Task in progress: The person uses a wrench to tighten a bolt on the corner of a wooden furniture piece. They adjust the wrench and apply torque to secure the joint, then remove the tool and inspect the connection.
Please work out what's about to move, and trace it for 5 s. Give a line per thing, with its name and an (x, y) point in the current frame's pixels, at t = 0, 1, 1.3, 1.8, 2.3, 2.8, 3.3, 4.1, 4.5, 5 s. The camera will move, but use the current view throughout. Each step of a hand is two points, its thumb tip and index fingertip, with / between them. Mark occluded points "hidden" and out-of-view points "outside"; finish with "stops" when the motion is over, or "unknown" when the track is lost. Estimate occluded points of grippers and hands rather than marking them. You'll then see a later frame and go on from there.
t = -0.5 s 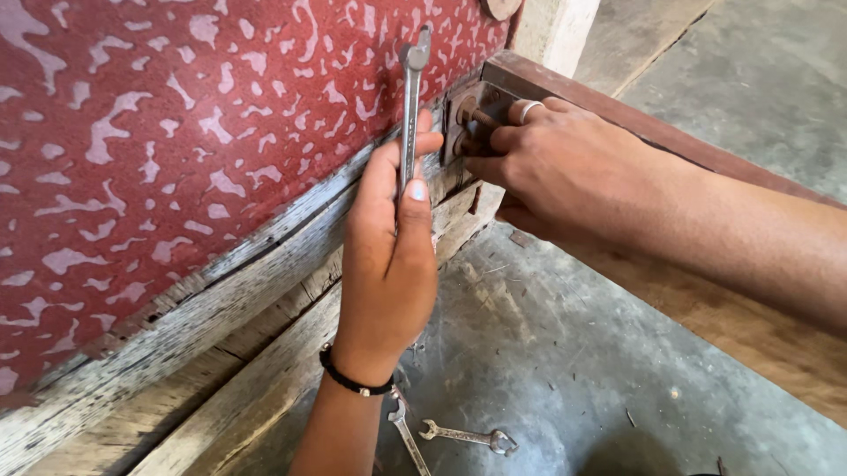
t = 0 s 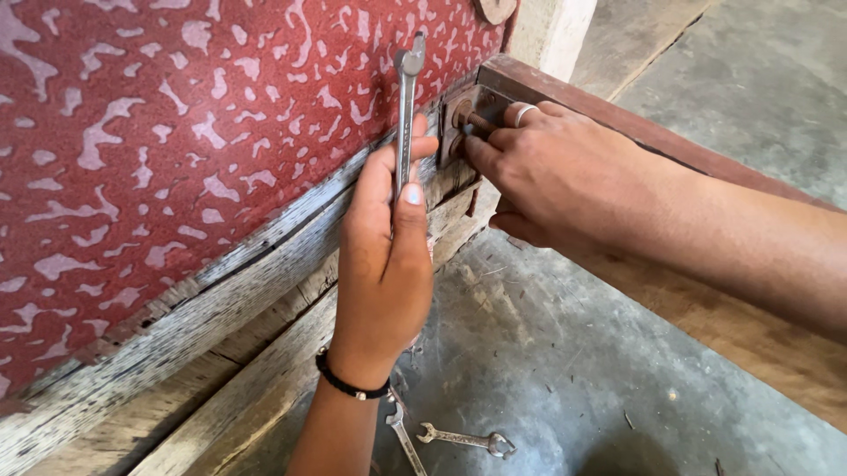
silver open-ended wrench: (405, 128) (410, 128) (410, 126) (408, 128) (404, 128) (426, 141) (463, 145) (464, 155) (467, 160) (484, 140)
left hand: (409, 187)/(431, 140) (412, 185)/(434, 135) (412, 184)/(434, 134) (409, 184)/(428, 134) (409, 184)/(426, 132) (416, 188)/(441, 149) (426, 195)/(417, 165) (429, 202)/(433, 161) (433, 205)/(433, 159) (425, 202)/(429, 167)
right hand: (498, 224)/(471, 139) (503, 224)/(453, 152) (498, 216)/(481, 146) (499, 221)/(488, 147) (496, 220)/(484, 144) (463, 151)/(452, 74) (472, 119)/(470, 110) (465, 133)/(463, 126) (472, 132)/(466, 121) (484, 98)/(489, 88)

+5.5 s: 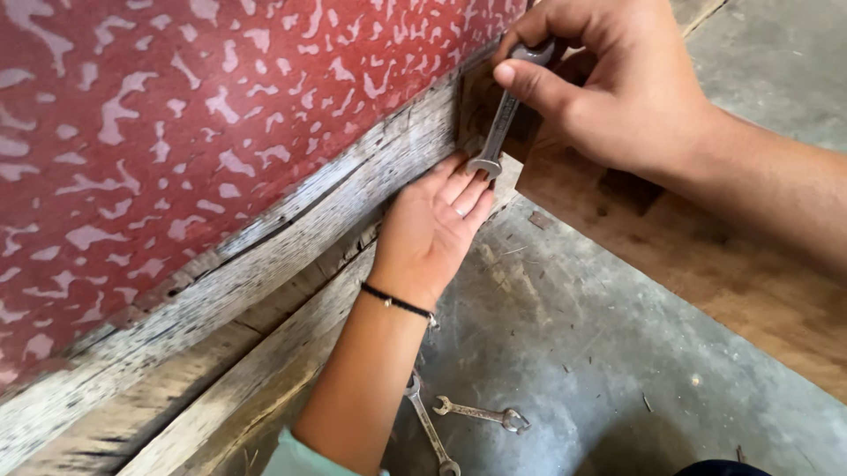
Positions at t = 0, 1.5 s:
left hand: (444, 167)/(469, 146) (484, 121)/(499, 120)

